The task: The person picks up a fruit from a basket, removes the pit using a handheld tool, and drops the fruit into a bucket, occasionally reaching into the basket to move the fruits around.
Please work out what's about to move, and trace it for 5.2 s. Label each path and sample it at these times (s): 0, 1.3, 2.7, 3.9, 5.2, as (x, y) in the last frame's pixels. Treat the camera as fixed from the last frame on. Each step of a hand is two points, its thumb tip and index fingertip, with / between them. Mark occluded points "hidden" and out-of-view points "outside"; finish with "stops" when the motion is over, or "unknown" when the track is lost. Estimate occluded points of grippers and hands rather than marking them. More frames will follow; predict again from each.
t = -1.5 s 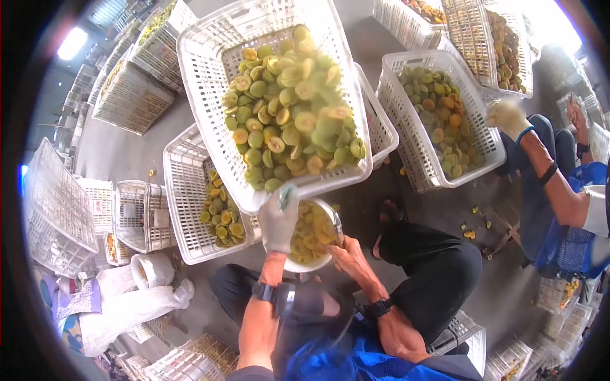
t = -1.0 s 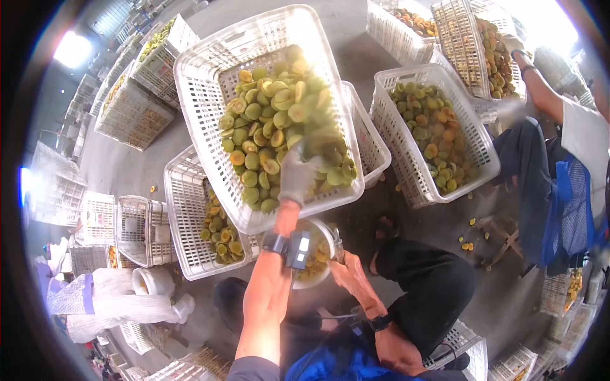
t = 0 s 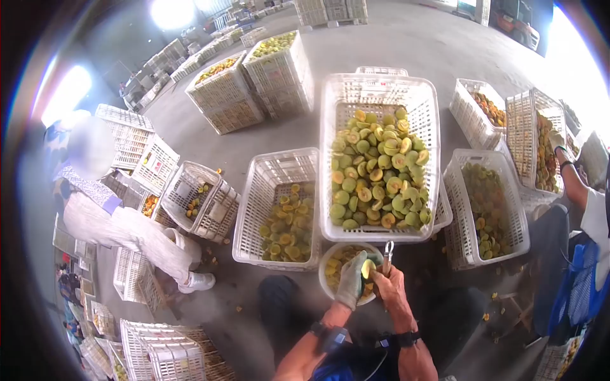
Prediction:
metal pitting tool with wooden handle: (388, 258) (353, 281) (348, 280) (344, 280) (365, 279)
green plum half: (367, 269) (349, 268) (342, 270) (343, 267) hidden
left hand: (363, 254)/(371, 256) (343, 249)/(354, 255) (329, 252)/(343, 259) (340, 247)/(348, 260) (352, 209)/(348, 205)
right hand: (375, 273)/(372, 270) (355, 292)/(358, 291) (349, 291)/(355, 290) (338, 296)/(341, 293) (361, 294)/(359, 296)

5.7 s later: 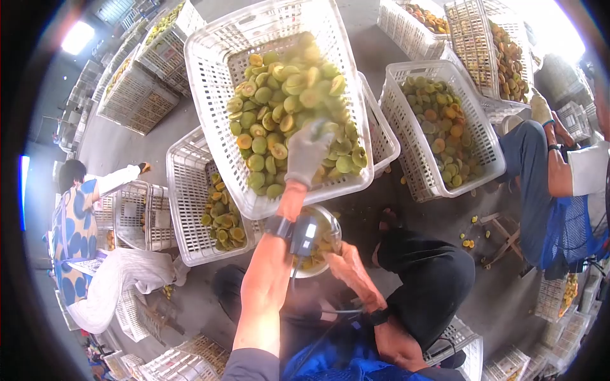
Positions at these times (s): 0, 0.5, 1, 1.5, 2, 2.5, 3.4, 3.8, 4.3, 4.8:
metal pitting tool with wooden handle: (337, 240) (338, 213) (331, 248) (319, 258) (318, 256) (302, 260) (311, 251) (325, 250) (340, 222) (322, 243)
green plum half: hidden (316, 216) (315, 247) (310, 249) (306, 249) (295, 246) hidden hidden hidden hidden
green plum half: hidden hidden hidden hidden hidden hidden hidden hidden (317, 223) (311, 251)
left hand: (331, 135)/(325, 122) (300, 216)/(307, 208) (302, 224)/(316, 227) (304, 222)/(318, 238) (292, 224)/(310, 235) (282, 224)/(298, 236) (231, 199)/(230, 194) (299, 162)/(294, 157) (312, 230)/(318, 214) (290, 227)/(310, 233)
right hand: (326, 252)/(326, 257) (324, 230)/(319, 227) (336, 260)/(345, 260) (320, 272)/(324, 277) (323, 270)/(328, 265) (304, 275)/(305, 275) (307, 269)/(308, 276) (318, 261)/(316, 259) (328, 234)/(326, 244) (319, 261)/(325, 258)

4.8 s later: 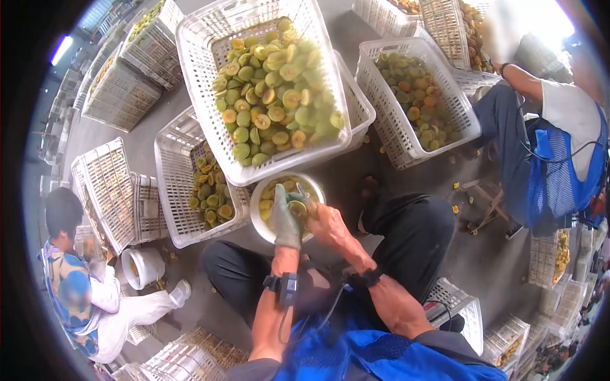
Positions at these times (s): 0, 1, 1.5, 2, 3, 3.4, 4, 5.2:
metal pitting tool with wooden handle: (307, 200) (292, 214) (289, 219) (281, 225) (305, 214) (319, 185) (305, 186) (289, 226)
green plum half: (297, 209) (279, 201) (280, 207) (278, 210) hidden hidden hidden hidden
green plum half: hidden hidden hidden hidden hidden (276, 134) (293, 200) (281, 211)
left hand: (276, 186)/(295, 192) (260, 183)/(278, 189) (264, 187)/(283, 195) (272, 185)/(283, 200) (279, 111)/(267, 106) (278, 129)/(274, 124) (281, 184)/(291, 185) (282, 183)/(291, 205)
right hand: (306, 217)/(311, 216) (296, 227)/(304, 225) (293, 236)/(296, 237) (276, 243)/(284, 245) (300, 227)/(304, 229) (309, 200)/(309, 208) (304, 206)/(302, 201) (284, 245)/(289, 251)

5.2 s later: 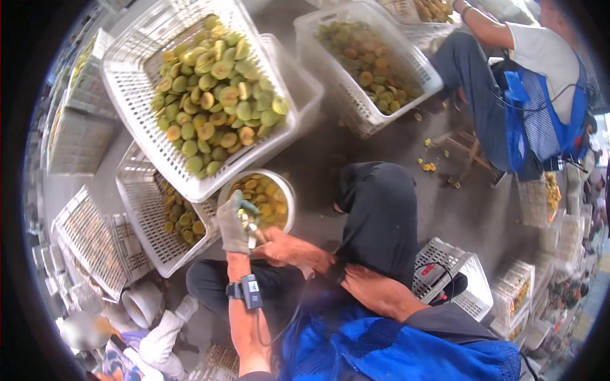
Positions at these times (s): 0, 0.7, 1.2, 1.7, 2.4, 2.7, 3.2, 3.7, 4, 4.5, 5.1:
metal pitting tool with wooden handle: (255, 231) (259, 229) (312, 179) (316, 165) (309, 165) (305, 165) (298, 165) hidden hidden hidden hidden
green plum half: (245, 217) (217, 226) (178, 216) hidden hidden hidden hidden hidden hidden hidden hidden
left hand: (237, 189)/(252, 210) (199, 208)/(216, 214) (155, 211)/(158, 209) (181, 172)/(179, 175) (183, 191)/(179, 192) (184, 179)/(178, 181) (183, 171)/(181, 174) (185, 186)/(176, 189) (182, 187)/(175, 187) (180, 185)/(174, 184) (181, 180)/(175, 180)
right hand: (256, 253)/(264, 257) (267, 248)/(271, 249) (307, 191)/(309, 197) (311, 177)/(315, 177) (297, 169)/(300, 170) (293, 161)/(295, 165) (291, 175)/(295, 180) (281, 176)/(281, 168) (286, 174)/(283, 167) (297, 177)/(297, 173) (299, 178)/(296, 175)

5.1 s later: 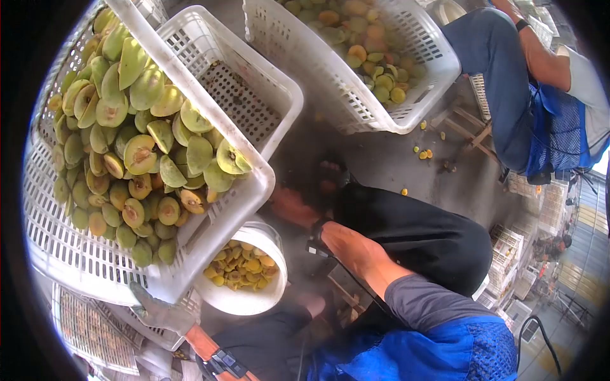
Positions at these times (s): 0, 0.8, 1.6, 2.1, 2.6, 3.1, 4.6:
metal pitting tool with wooden handle: hidden hidden (247, 265) (291, 260) (255, 288) (235, 304) (238, 306)
green plum half: hidden hidden hidden hidden (178, 287) (213, 319) (220, 324)
left hand: (139, 289)/(131, 281) (140, 289)/(131, 282) (133, 288)/(129, 281) (178, 186)/(153, 167) (142, 293)/(161, 265) (174, 322)/(201, 302) (183, 324)/(206, 304)
right hand: (277, 204)/(271, 199) (271, 200)/(270, 188) (269, 287)/(268, 270) (301, 292)/(313, 280) (269, 309)/(277, 297) (259, 311)/(258, 304) (256, 324)/(259, 319)

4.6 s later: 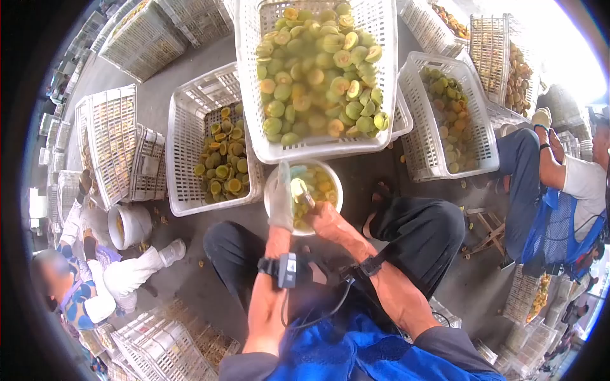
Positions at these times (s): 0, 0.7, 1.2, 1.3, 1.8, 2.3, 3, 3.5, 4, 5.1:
metal pitting tool with wooden handle: (308, 197) (299, 214) (299, 219) (305, 220) (309, 210) (354, 187) (376, 160) (346, 199) (348, 201) (313, 218)
green plum half: (297, 188) (296, 199) (297, 200) (304, 200) (253, 180) hidden hidden hidden hidden hidden
green plum half: hidden hidden hidden hidden hidden hidden (354, 164) (324, 202) (329, 206) (251, 186)
left hand: (281, 163)/(302, 171) (292, 169)/(304, 187) (288, 168)/(304, 184) (303, 170)/(313, 189) (223, 160)/(253, 161) (356, 114)/(341, 105) (347, 174)/(351, 154) (309, 179)/(325, 182) (335, 189)/(334, 190) (240, 163)/(255, 173)
right hand: (307, 218)/(308, 220) (295, 235)/(304, 240) (292, 240)/(301, 241) (296, 241)/(305, 241) (305, 231)/(316, 232) (341, 200)/(345, 207) (364, 170)/(358, 178) (338, 215)/(341, 213) (348, 211)/(354, 211) (310, 238)/(317, 241)

